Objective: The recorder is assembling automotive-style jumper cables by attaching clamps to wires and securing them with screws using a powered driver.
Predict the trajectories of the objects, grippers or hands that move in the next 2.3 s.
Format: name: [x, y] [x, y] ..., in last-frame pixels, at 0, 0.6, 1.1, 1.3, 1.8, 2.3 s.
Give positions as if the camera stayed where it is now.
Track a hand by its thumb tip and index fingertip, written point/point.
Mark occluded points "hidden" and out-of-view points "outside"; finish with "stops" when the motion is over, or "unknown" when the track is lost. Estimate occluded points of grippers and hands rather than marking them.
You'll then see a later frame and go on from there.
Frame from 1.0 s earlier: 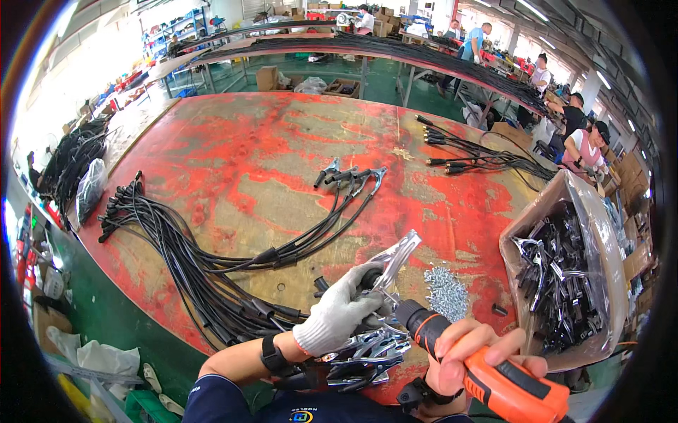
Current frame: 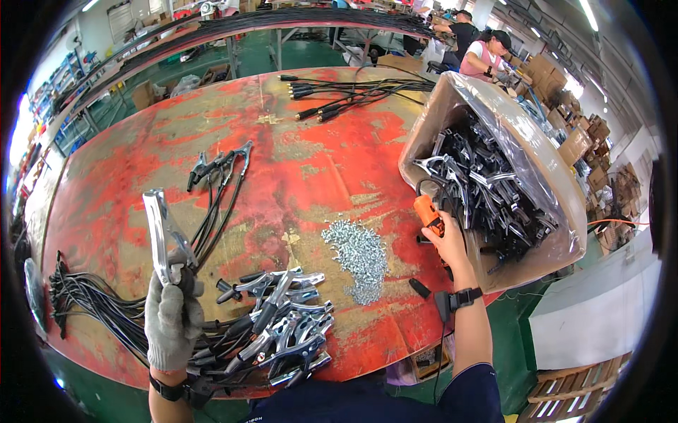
silver clamp with black cable: [166, 239] [143, 259] [171, 325] [167, 336] [197, 328] [211, 285]
black clamp handle sleeve: [423, 239] [418, 237] [238, 292] [215, 316] [223, 317] [232, 279]
left hand: [166, 284]/[179, 259] [201, 300]/[204, 294] [167, 381]/[219, 376] [168, 381]/[207, 315] [212, 351]/[233, 322] [259, 283]/[264, 275]
right hand: [424, 229]/[437, 209] [419, 244]/[418, 232] [244, 306]/[230, 284] [225, 331]/[208, 312] [236, 327]/[219, 304] [229, 289]/[214, 266]

